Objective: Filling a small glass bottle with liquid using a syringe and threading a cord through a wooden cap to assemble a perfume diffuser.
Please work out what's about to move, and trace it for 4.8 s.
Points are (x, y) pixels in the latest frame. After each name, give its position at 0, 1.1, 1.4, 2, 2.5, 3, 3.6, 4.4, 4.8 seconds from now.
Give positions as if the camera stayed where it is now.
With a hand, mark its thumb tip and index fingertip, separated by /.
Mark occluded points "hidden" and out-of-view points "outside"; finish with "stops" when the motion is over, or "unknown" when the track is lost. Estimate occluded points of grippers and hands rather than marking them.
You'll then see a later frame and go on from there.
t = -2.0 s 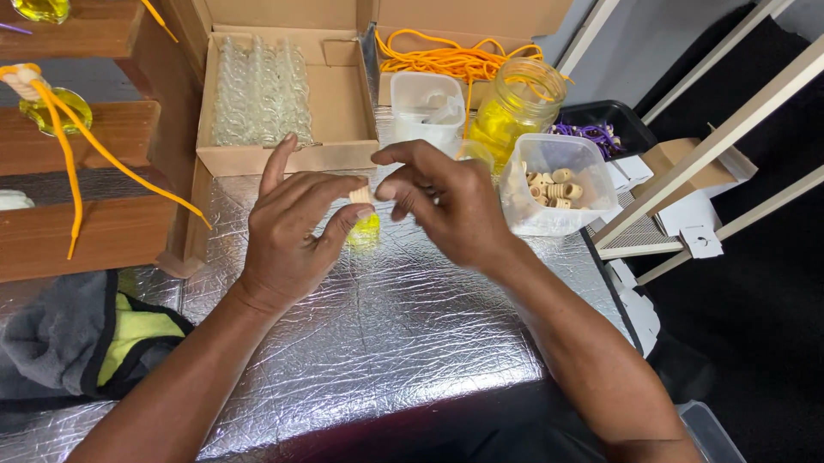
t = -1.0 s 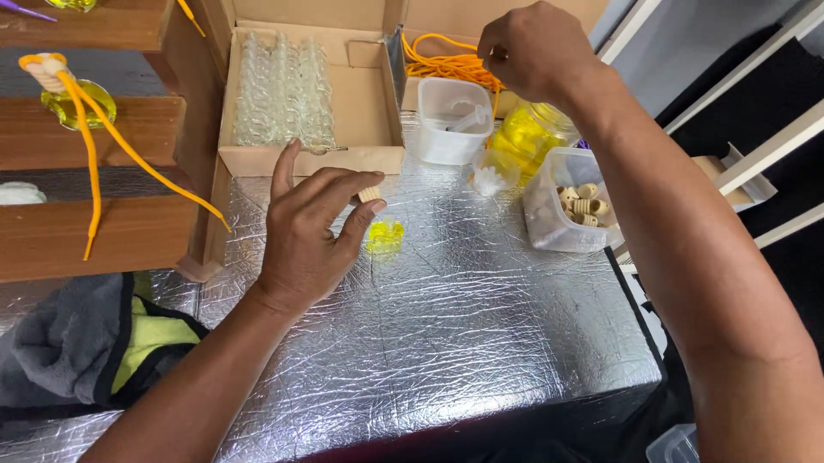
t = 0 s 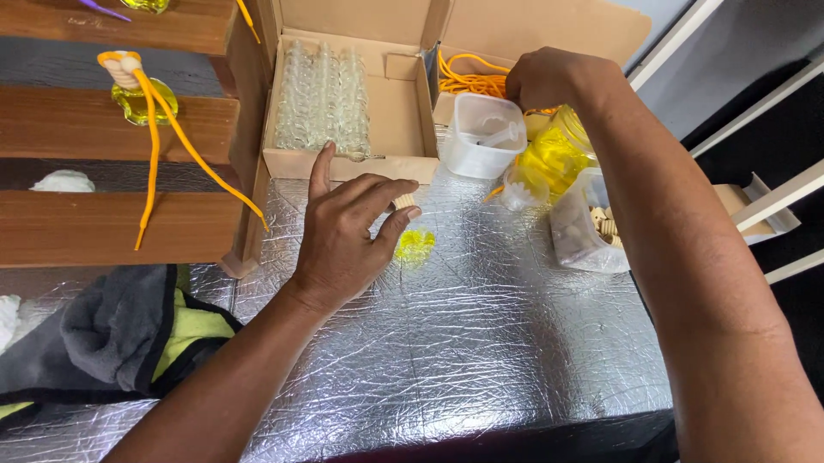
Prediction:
ribbed wooden cap: (403, 202) (409, 211) (393, 189) (396, 190) (417, 201) (422, 217) (423, 226) (429, 234) (427, 236)
orange cord: hidden hidden hidden (543, 348) (555, 372) (525, 328) (548, 378) (540, 378) (539, 384)
left hand: (417, 205)/(415, 188) (420, 214)/(424, 198) (403, 195)/(407, 175) (404, 194)/(412, 176) (417, 206)/(425, 187) (426, 233)/(429, 206) (433, 236)/(432, 214) (437, 246)/(435, 230) (438, 249)/(435, 234)

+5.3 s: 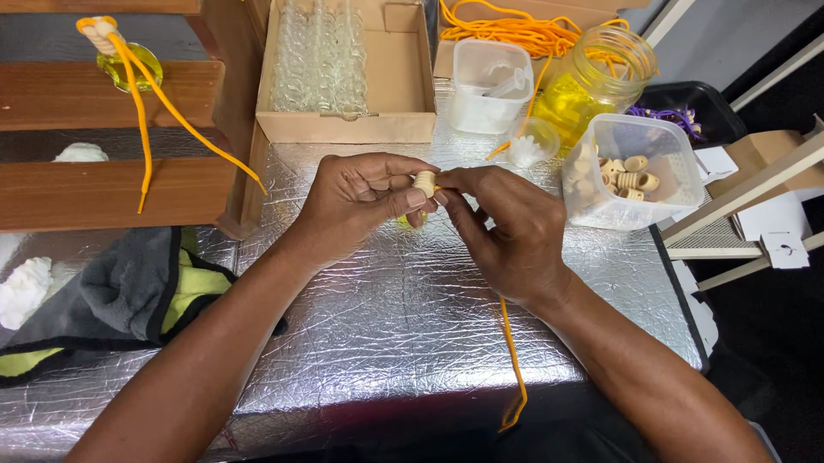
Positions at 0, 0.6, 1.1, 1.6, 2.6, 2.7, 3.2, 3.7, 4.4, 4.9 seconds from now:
ribbed wooden cap: (424, 183) (421, 193) (421, 186) (418, 197) (433, 188) (433, 189) (436, 187) (436, 189) (485, 151) (487, 162)
orange cord: (509, 334) (504, 330) (495, 323) (484, 324) (492, 312) (490, 313) (489, 314) (488, 314) (493, 201) (464, 220)
left hand: (426, 195)/(434, 173) (424, 198)/(437, 183) (419, 188)/(424, 169) (422, 199)/(427, 185) (426, 198)/(432, 174) (426, 199)/(432, 177) (419, 181)/(436, 177) (416, 181)/(425, 187) (337, 134)/(333, 132) (418, 335)/(418, 332)
right hand: (440, 189)/(431, 189) (447, 193)/(427, 195) (446, 195)/(429, 192) (439, 200)/(428, 203) (446, 186)/(438, 172) (445, 189)/(437, 175) (449, 193)/(439, 174) (450, 194)/(441, 178) (479, 160)/(480, 146) (484, 161)/(482, 162)

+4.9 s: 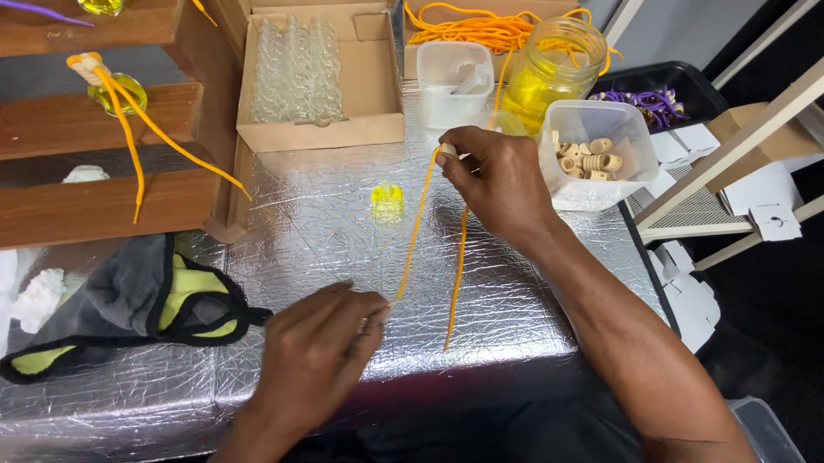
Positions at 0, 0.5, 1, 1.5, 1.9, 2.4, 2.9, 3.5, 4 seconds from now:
ribbed wooden cap: (445, 152) (450, 159) (450, 164) (431, 163) (415, 172) (380, 181) (322, 230) (335, 241) (307, 260)
orange cord: (422, 206) (440, 213) (449, 219) (415, 213) (415, 228) (418, 239) (360, 228) (367, 273) (363, 275)
left hand: (381, 311)/(381, 309) (426, 323)/(431, 323) (436, 331)/(439, 338) (391, 231)/(394, 201) (393, 179)/(408, 160) (380, 193)/(376, 170) (317, 231)/(320, 223) (379, 290)/(373, 238) (368, 287)/(361, 243)
right hand: (441, 151)/(442, 152) (446, 163)/(439, 156) (462, 175)/(447, 165) (432, 170)/(426, 150) (421, 177)/(407, 162) (408, 189)/(407, 138) (386, 241)/(376, 254) (379, 273)/(388, 276) (382, 267)/(403, 274)

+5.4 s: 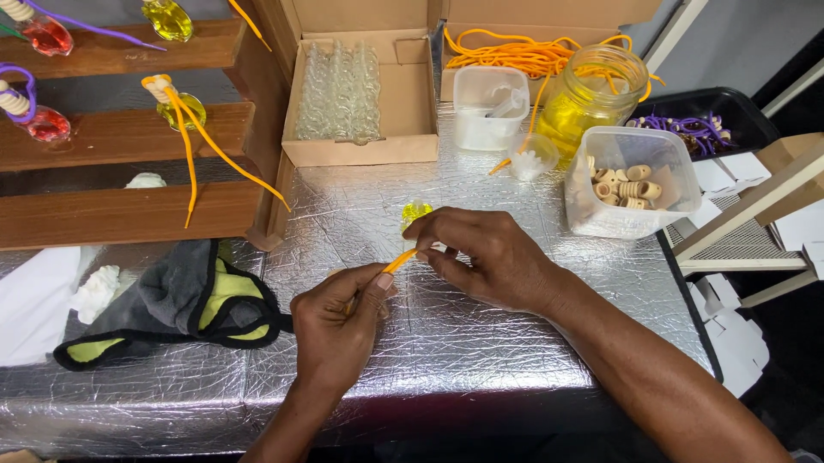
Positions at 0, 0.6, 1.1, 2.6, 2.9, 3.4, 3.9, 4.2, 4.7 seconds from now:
orange cord: (399, 261) (406, 251) (375, 249) (403, 263) (406, 265) (319, 299) (315, 311) stops
left hand: (387, 279)/(391, 270) (382, 282)/(383, 268) (288, 318)/(297, 304) (395, 271)/(404, 263) (399, 273)/(406, 273) (234, 350)/(241, 334) (416, 282)/(419, 263) (415, 283)/(418, 263) (418, 278)/(428, 270)
right hand: (426, 253)/(420, 251) (441, 236)/(442, 241) (468, 204)/(473, 215) (415, 277)/(417, 273) (415, 276)/(413, 268) (432, 247)/(434, 256) (437, 290)/(447, 280) (460, 281)/(451, 269) (628, 170)/(608, 175)

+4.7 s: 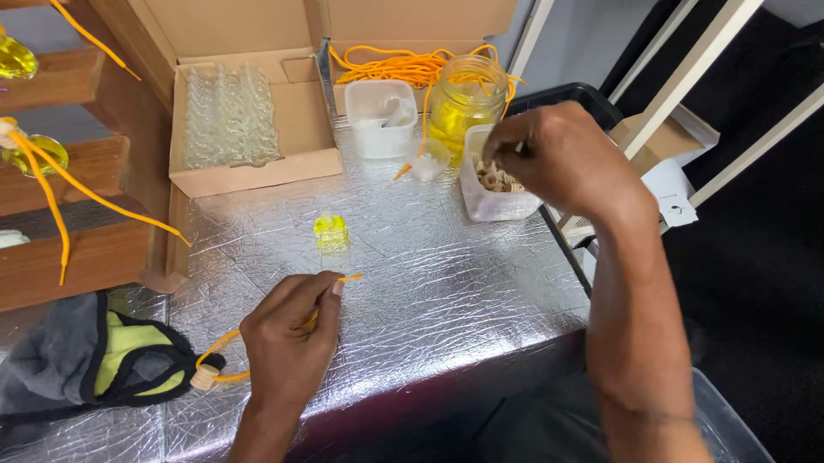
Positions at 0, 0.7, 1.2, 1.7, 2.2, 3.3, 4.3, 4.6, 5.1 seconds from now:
orange cord: (229, 338) (229, 338) (232, 337) (215, 342) (224, 341) (236, 336) (237, 336) (365, 267) (329, 279)
small wooden bead: hidden hidden hidden hidden (382, 279) (379, 278) hidden hidden (227, 349)
left hand: (335, 286)/(343, 277) (335, 290)/(344, 284) (338, 289)/(347, 282) (325, 287)/(333, 284) (334, 292)/(342, 290) (334, 293)/(339, 289) (352, 297)/(360, 283) (302, 305)/(305, 307) (231, 352)/(231, 343)
right hand: (498, 159)/(484, 165) (499, 179)/(512, 184) (491, 203)/(502, 197) (408, 239)/(410, 236) (380, 266)/(377, 266) (377, 278)/(375, 272) (365, 282)/(369, 291) (424, 223)/(429, 233) (427, 215)/(432, 227)

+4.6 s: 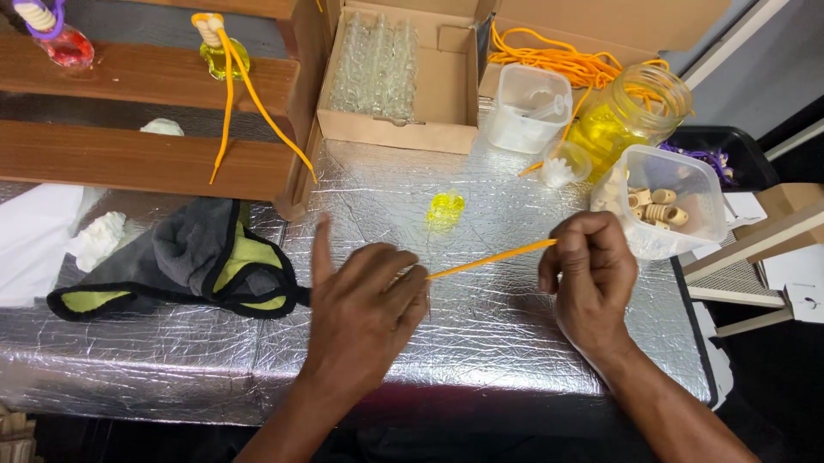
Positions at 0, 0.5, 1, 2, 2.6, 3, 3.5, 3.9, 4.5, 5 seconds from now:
ribbed wooden cap: (320, 310) (332, 305) (385, 257) (474, 175) hidden hidden hidden hidden (455, 196) (451, 200)
orange cord: (492, 258) (456, 260) (498, 244) hidden hidden (448, 183) (445, 194) (457, 193) (486, 232) hidden
small wooden bead: hidden (346, 294) hidden hidden hidden hidden hidden hidden (461, 177) hidden
left hand: (421, 277)/(426, 280) (348, 299)/(351, 290) (475, 245)/(480, 235) (444, 221)/(444, 182) (443, 215)/(447, 198) (443, 216)/(447, 200) (445, 220)/(441, 209) (446, 219)/(447, 205) (450, 223)/(454, 202) (445, 221)/(448, 207)
right hand: (566, 234)/(565, 245) (574, 226)/(570, 240) (467, 263)/(460, 219) (473, 179)/(468, 173) (456, 197)/(435, 197) (451, 196)/(456, 189) (449, 204)/(435, 183) (444, 210)/(452, 176) (479, 184)/(461, 156) (462, 204)/(438, 188)

